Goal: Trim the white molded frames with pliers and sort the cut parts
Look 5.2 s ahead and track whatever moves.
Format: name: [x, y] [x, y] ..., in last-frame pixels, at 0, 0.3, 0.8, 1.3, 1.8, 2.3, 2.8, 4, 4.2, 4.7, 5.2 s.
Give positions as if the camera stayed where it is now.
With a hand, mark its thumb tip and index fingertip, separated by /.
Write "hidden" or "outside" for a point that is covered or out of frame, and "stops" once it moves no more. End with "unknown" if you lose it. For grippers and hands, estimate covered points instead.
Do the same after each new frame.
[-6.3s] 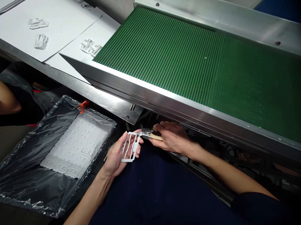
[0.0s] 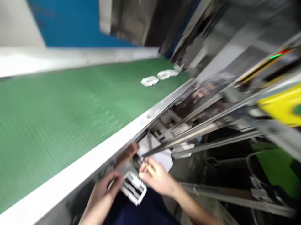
pliers with beige handles: [148, 166] [130, 194] [118, 212] [123, 214] [123, 205] [121, 210] [122, 202] [113, 216] [113, 216] [116, 211] [113, 193]
white molded plastic frame: [111, 184] outside outside outside outside outside outside outside outside outside outside
white molded plastic frame: [134, 187] [119, 224] outside outside outside outside outside outside outside outside outside
left hand: [126, 174]/[126, 180] [106, 211]/[105, 223] outside outside outside outside outside outside outside outside outside
right hand: [141, 178]/[141, 173] [126, 208]/[128, 205] outside [127, 209]/[126, 203] [131, 196]/[127, 193] [132, 193]/[129, 195] [129, 198]/[135, 193] [114, 220]/[114, 201] [115, 219]/[116, 202] [119, 209]/[126, 201] [109, 205]/[117, 196]

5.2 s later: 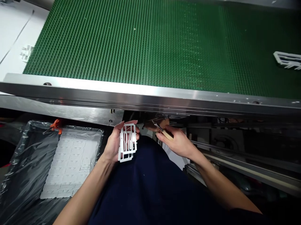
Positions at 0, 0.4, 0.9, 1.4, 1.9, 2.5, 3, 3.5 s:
pliers with beige handles: [163, 131] [157, 134] [169, 136] [152, 133] [148, 133] [146, 135] [148, 131] [144, 131]
white molded plastic frame: [125, 149] [125, 146] [127, 146] [132, 138] [129, 139] [129, 138] [115, 150] [109, 161]
white molded plastic frame: [129, 138] [128, 136] [130, 139] [134, 132] [132, 134] [130, 134] [132, 128] [128, 127]
left hand: [125, 123]/[137, 122] [123, 121]/[134, 118] [131, 124]/[131, 125] [133, 114]/[136, 117] [131, 114]/[134, 117] [129, 115]/[134, 118] [122, 127]/[126, 129] [124, 141]/[125, 141]
right hand: [159, 134]/[162, 135] [154, 136]/[152, 135] [167, 140]/[167, 141] [145, 139]/[147, 140] [142, 139]/[144, 140] [139, 141]/[141, 140] [139, 138]/[141, 137] [136, 136]/[137, 134]

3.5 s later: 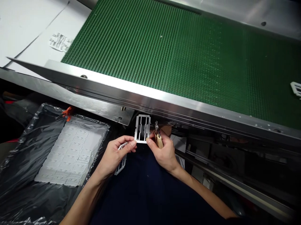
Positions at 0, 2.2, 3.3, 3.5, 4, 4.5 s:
pliers with beige handles: [158, 136] hidden [185, 145] [178, 140] [167, 139] [166, 145]
white molded plastic frame: [121, 159] hidden [147, 151] [151, 137] [146, 136] [145, 136]
white molded plastic frame: [142, 129] hidden [148, 150] [152, 137] [146, 136] [146, 136]
white molded plastic frame: [296, 89] hidden [165, 147] [163, 150] [155, 153] [150, 155]
right hand: [149, 139]/[150, 137] outside [177, 148]/[177, 144] [170, 149]/[171, 145] [160, 151]/[161, 145] [165, 151]/[163, 147]

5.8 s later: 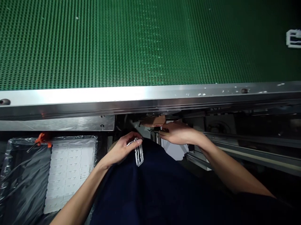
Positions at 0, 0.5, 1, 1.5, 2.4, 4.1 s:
pliers with beige handles: [153, 136] [154, 133] [151, 138] [151, 139] [147, 132] [106, 146]
white molded plastic frame: hidden hidden hidden hidden [124, 154] [95, 174]
white molded plastic frame: hidden hidden hidden hidden [125, 150] [96, 172]
white molded plastic frame: [139, 152] [129, 148] [128, 154] [127, 156] [125, 143] [100, 161]
left hand: [141, 140]/[142, 138] [127, 127]/[141, 129] [125, 135]/[140, 136] [124, 137]/[139, 138] [117, 127]/[127, 126] [85, 156]/[92, 152]

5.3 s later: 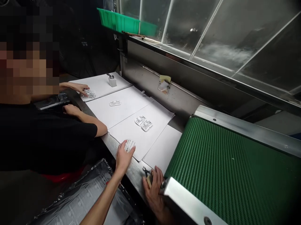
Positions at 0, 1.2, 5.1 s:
white molded plastic frame: [129, 146] outside hidden
white molded plastic frame: [130, 146] outside hidden
white molded plastic frame: [130, 145] outside hidden
left hand: [135, 146]/[130, 140] outside unknown

